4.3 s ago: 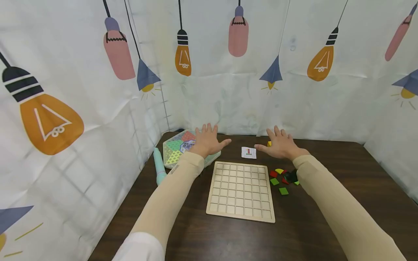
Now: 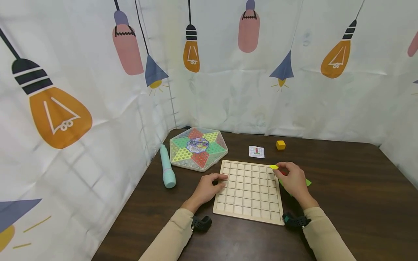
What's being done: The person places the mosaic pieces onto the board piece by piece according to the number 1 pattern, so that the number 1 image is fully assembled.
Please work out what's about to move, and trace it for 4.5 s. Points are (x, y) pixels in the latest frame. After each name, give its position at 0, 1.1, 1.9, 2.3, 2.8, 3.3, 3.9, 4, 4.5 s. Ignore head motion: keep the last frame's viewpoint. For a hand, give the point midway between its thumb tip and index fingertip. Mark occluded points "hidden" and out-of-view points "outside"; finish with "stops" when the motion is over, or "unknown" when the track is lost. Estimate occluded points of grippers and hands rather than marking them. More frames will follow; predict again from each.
yellow mosaic piece: (274, 167) (254, 174) (247, 171) (244, 171) (241, 172) stops
right hand: (271, 169) (249, 177) (241, 174) (238, 173) (236, 174) (236, 174) (236, 174) (236, 174) (244, 171)

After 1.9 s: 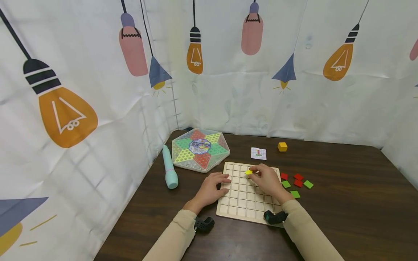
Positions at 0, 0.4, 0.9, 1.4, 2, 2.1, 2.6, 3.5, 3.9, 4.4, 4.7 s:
right hand: (243, 175) (241, 175) (238, 175) (238, 175) (238, 175) (239, 175) (247, 172) (275, 168) (291, 164) (300, 168) (302, 172)

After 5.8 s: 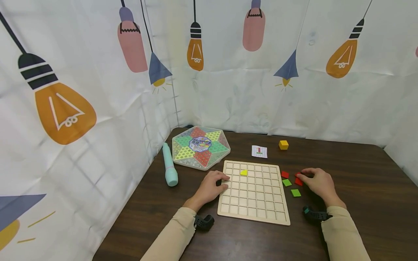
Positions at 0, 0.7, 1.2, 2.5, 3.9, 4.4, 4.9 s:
red square mosaic tile: (298, 175) (304, 174) (303, 171) (277, 170) (257, 176) (255, 172) (252, 173)
right hand: (296, 175) (300, 177) (299, 175) (272, 172) (251, 180) (248, 175) (246, 175)

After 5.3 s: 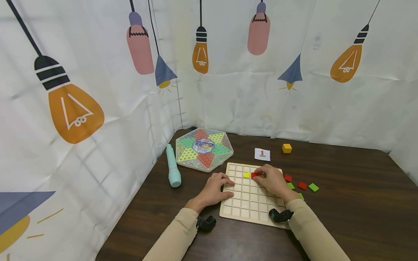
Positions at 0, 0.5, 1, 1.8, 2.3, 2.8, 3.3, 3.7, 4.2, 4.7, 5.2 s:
right hand: (248, 178) (248, 178) (248, 177) (270, 171) (287, 170) (298, 170) (307, 173) (295, 178) (283, 179) (286, 179) (290, 180)

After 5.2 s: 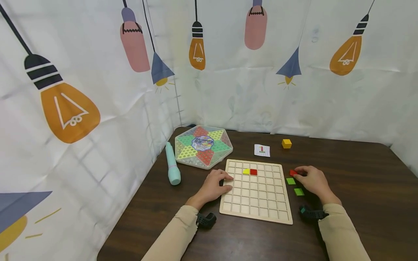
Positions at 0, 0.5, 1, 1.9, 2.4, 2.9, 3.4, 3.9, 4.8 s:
red square mosaic tile: (293, 173) (292, 173) (295, 170) (273, 170) (261, 173) (255, 176) stops
right hand: (291, 176) (290, 176) (291, 173) (269, 172) (256, 176) (250, 179) stops

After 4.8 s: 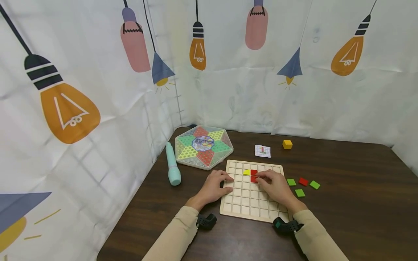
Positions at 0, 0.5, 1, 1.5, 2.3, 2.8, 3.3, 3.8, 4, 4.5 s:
red square mosaic tile: (303, 182) (303, 182) (303, 182) (303, 182) (302, 181) (303, 180) (302, 180) (301, 176) (295, 176) (282, 177)
right hand: (251, 179) (263, 177) (282, 174) (301, 174) (304, 181) (301, 184) (301, 185) (298, 179) (291, 179) (277, 180)

